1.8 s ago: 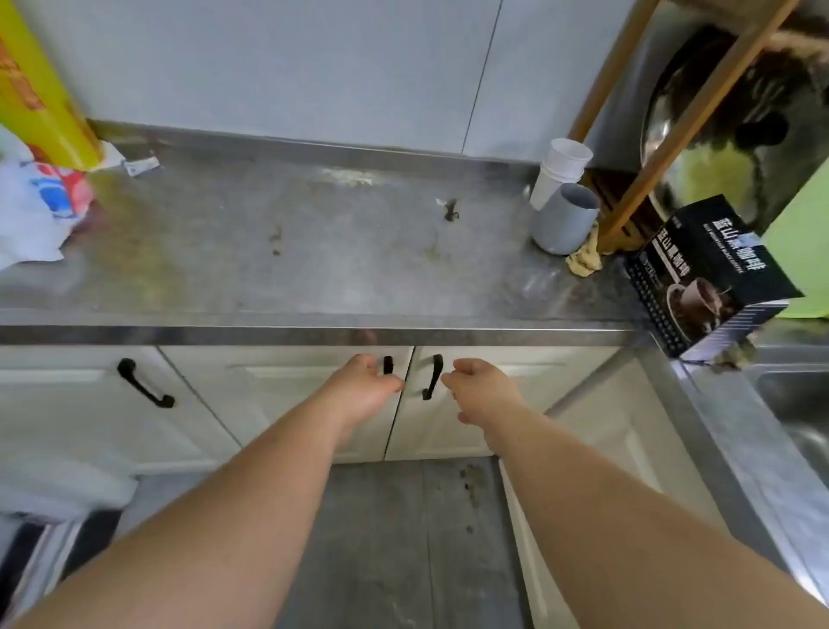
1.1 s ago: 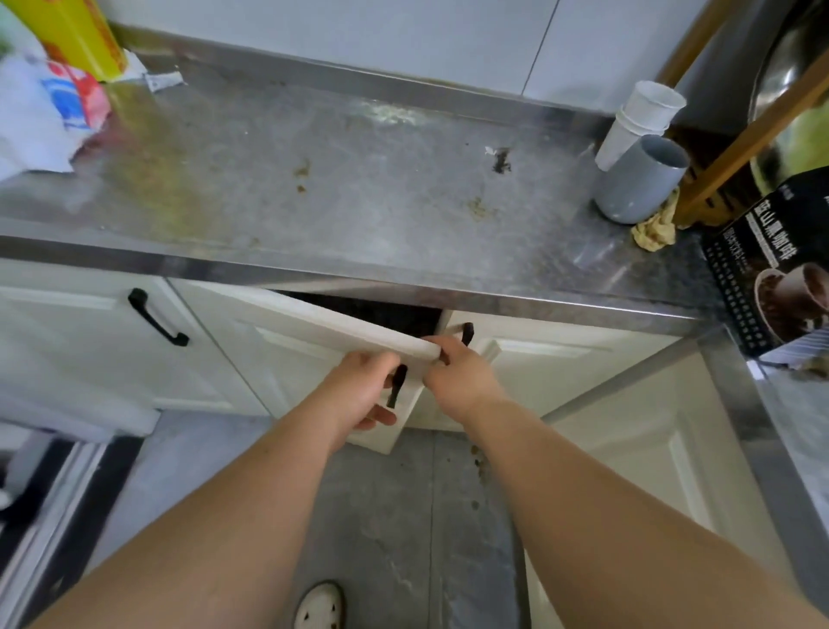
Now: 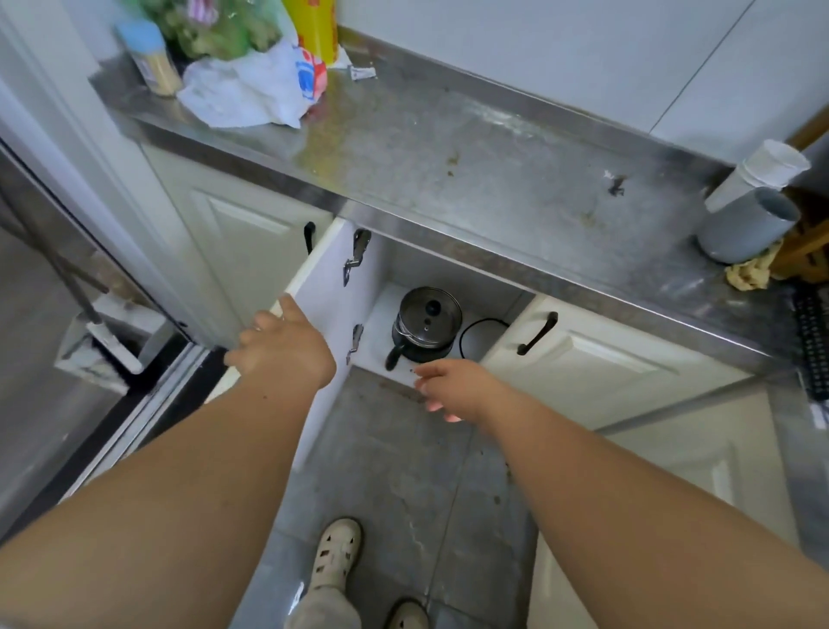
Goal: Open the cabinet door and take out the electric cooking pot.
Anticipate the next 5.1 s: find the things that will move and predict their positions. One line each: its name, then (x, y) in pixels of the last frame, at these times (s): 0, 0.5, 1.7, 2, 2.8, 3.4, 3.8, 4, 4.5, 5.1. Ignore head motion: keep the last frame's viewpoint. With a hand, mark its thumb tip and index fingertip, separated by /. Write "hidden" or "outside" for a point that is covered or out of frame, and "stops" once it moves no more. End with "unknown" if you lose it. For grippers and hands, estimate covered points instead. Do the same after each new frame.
white cabinet door with black handle: (308, 324) (285, 335) stops
white cabinet door with black handle: (596, 370) (596, 370) (641, 448) (669, 487) (729, 518) (674, 495) stops
black power cord: (471, 332) (471, 332) (471, 332) (471, 332) (471, 332) (471, 332) (471, 332) (471, 332) (471, 332) (458, 380)
left hand: (305, 364)/(278, 298) (516, 326)/(498, 288) (580, 527)/(593, 500) (664, 611)/(689, 577) (673, 584)/(684, 561) (455, 371)/(463, 358) (418, 354)/(422, 347) (410, 368)/(408, 360) (406, 358)/(397, 346) (402, 354)/(399, 349)
right hand: (425, 385)/(412, 369) (545, 347)/(550, 334) (632, 500)/(613, 507) (714, 581)/(708, 587) (756, 573)/(747, 545) (542, 392)/(534, 398) (482, 366)/(479, 368) (465, 380)/(464, 384) (481, 397)/(490, 372) (488, 396)/(486, 392)

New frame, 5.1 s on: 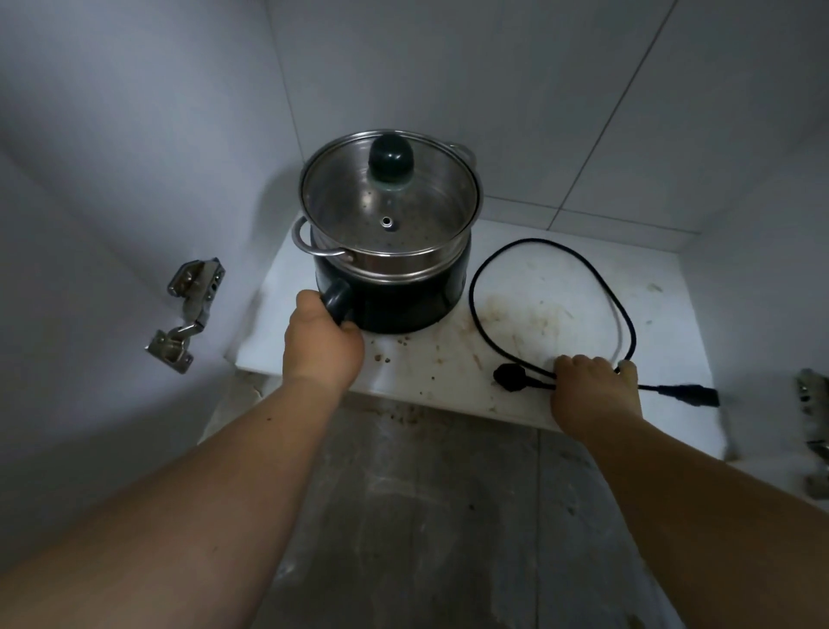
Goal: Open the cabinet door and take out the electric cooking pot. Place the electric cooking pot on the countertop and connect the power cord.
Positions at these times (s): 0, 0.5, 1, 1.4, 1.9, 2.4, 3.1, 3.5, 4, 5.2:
dark green electric cooking pot: (391, 283) (394, 286) (406, 333) (553, 385) hidden hidden hidden hidden hidden hidden
glass lid with green knob: (390, 192) (394, 196) (426, 228) outside hidden hidden hidden hidden hidden hidden
steel steamer layer: (390, 227) (393, 230) (418, 264) hidden hidden hidden hidden hidden hidden hidden
black power cord: (570, 340) (554, 298) (550, 340) outside hidden hidden hidden hidden hidden hidden
left hand: (341, 320)/(330, 307) (352, 331)/(353, 313) (321, 380)/(326, 360) (217, 437)/(187, 391) unknown
right hand: (572, 385)/(562, 377) (509, 299)/(509, 284) (521, 288)/(508, 281) outside/(826, 277) unknown

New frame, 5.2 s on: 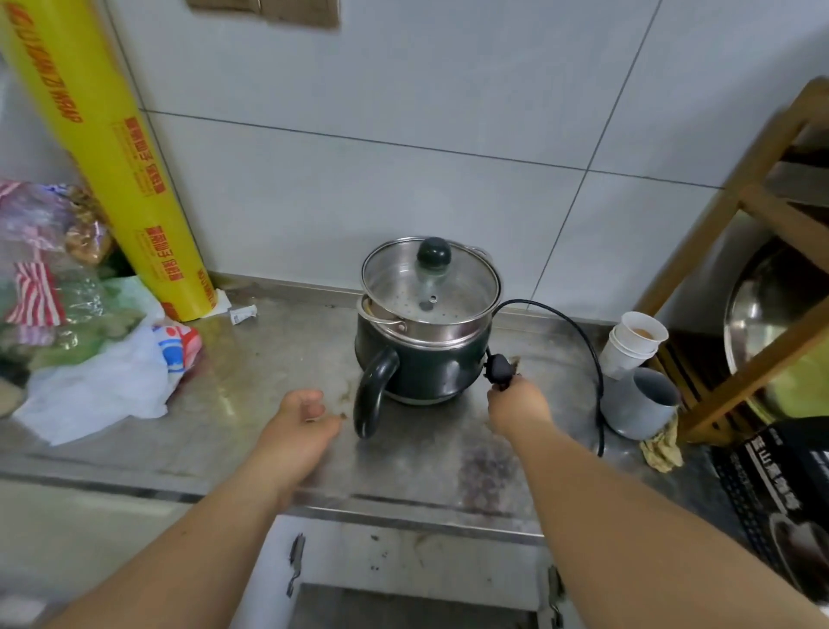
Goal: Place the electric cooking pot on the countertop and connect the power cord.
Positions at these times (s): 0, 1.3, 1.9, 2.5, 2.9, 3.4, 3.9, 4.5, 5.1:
black power cord: (570, 344) (529, 386) (572, 380) (657, 344) outside (784, 434) (727, 436) (612, 410) (445, 269)
left hand: (337, 419)/(325, 393) (501, 458)/(524, 416) (519, 423)/(535, 426) (584, 223)/(614, 219) (631, 89)/(679, 40) (658, 141)/(718, 65) (743, 86)/(790, 67) outside outside
right hand: (496, 387)/(493, 391) (600, 346)/(592, 352) (672, 343)/(654, 338) (813, 96)/(775, 103) outside/(726, 9) (804, 3)/(731, 17) (739, 61)/(695, 36) outside outside

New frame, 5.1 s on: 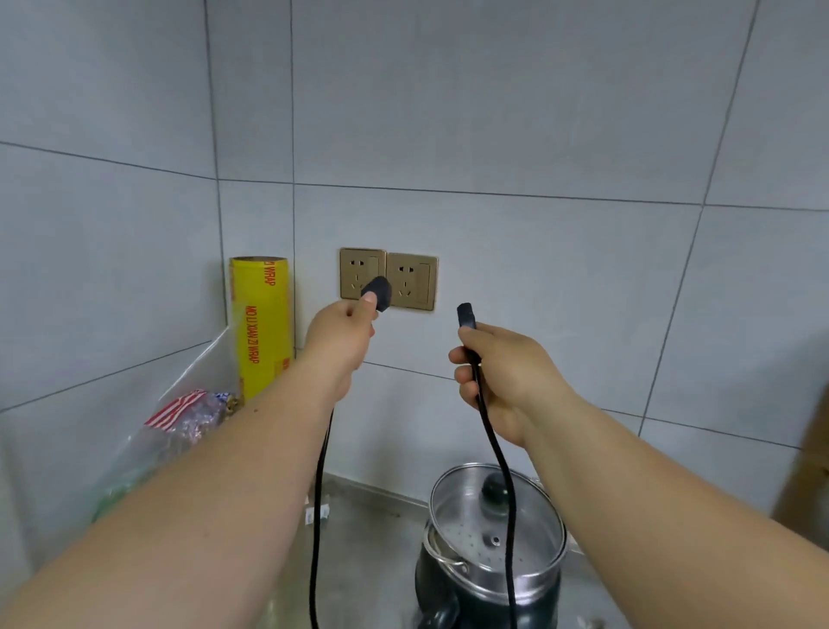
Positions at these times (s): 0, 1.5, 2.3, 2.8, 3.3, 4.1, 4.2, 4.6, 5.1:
dark green electric cooking pot: (486, 597) (486, 597) (486, 597) (486, 597) (481, 614) (479, 600) (479, 601) (483, 607) (485, 612)
black power cord: (508, 532) (372, 465) (368, 477) outside outside outside outside outside outside
left hand: (362, 290)/(375, 313) (399, 288)/(393, 307) (408, 299)/(402, 328) (422, 503)/(428, 514) (454, 593)/(451, 591) outside/(431, 602) outside/(430, 601) outside/(431, 601) (424, 620)/(421, 586)
right hand: (460, 334)/(455, 332) (470, 334)/(470, 330) (467, 346)/(466, 347) (502, 443)/(509, 447) (548, 591)/(580, 584) outside outside outside outside

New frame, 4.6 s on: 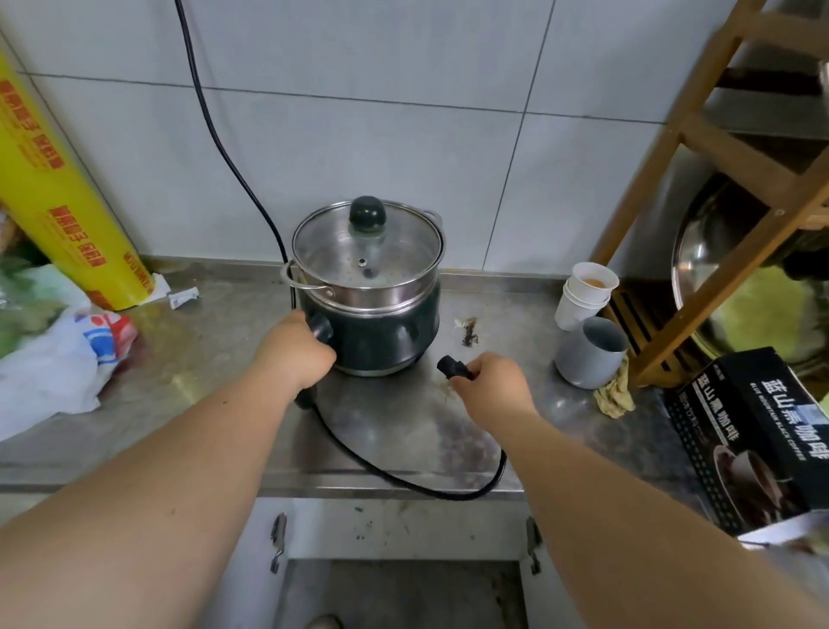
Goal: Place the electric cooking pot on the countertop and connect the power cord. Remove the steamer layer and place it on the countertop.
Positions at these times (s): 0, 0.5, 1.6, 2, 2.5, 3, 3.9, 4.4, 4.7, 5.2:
glass lid with green knob: (368, 241) (371, 241) (373, 241) (374, 242) (375, 243) (373, 242) (374, 229) (372, 196) (364, 261) (374, 270)
steel steamer layer: (369, 272) (372, 272) (373, 272) (375, 272) (374, 276) (368, 268) (373, 265) (509, 236) (540, 256) (525, 251)
black power cord: (324, 428) (313, 419) (300, 418) (292, 414) (279, 391) stops
left hand: (323, 355)/(315, 333) (309, 347)/(304, 325) (312, 359)/(318, 314) (312, 359)/(318, 313) (323, 340)/(305, 296) (276, 258)/(294, 266) (381, 199)/(381, 165) (369, 156)/(359, 120) (369, 231)/(363, 200) (384, 242)/(381, 216)
right hand: (458, 378)/(466, 386) (432, 369)/(442, 372) (420, 360)/(429, 356) (420, 362)/(427, 359) (451, 341)/(443, 345) (442, 220)/(438, 220) (449, 251)/(435, 244) (590, 257)/(573, 251) (615, 280)/(604, 279) (601, 280)/(593, 275)

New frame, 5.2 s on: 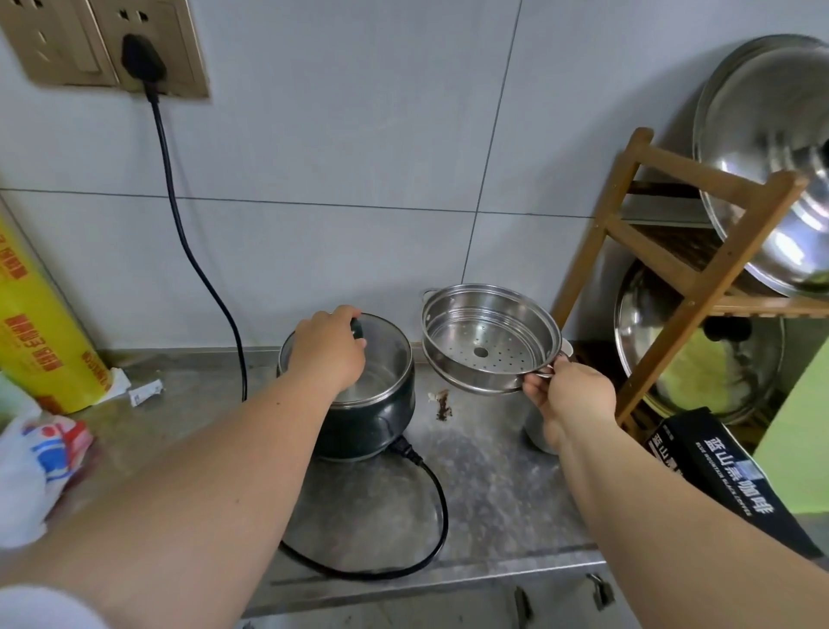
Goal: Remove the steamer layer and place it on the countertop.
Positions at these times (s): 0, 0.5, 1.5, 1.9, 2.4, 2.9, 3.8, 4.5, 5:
dark green electric cooking pot: (360, 415) (360, 415) (360, 415) (360, 415) (352, 408) (325, 378) (223, 338) (267, 432) (300, 438)
glass lid with green knob: (350, 358) (340, 356) (340, 356) (340, 356) (348, 355) (320, 317) (197, 261) (255, 375) (290, 388)
steel steamer layer: (490, 337) (515, 388) (527, 495) stops
black power cord: (288, 550) (288, 550) (288, 550) (288, 550) (276, 544) (248, 533) (302, 437) (373, 347) (381, 351)
left hand: (359, 333)/(354, 307) (423, 337)/(413, 321) (468, 453)/(453, 445) (366, 428)/(367, 402) (301, 440)/(294, 424) (261, 412)/(257, 395) (142, 386)/(126, 368) (254, 486)/(245, 477) (315, 488)/(307, 488)
right hand: (558, 360)/(551, 357) (596, 407)/(577, 401) (604, 502)/(585, 497) (554, 429)/(542, 414) (364, 535)/(363, 538) (352, 556)/(352, 551) (406, 406)/(406, 399) (443, 373)/(433, 366) (430, 373)/(433, 369)

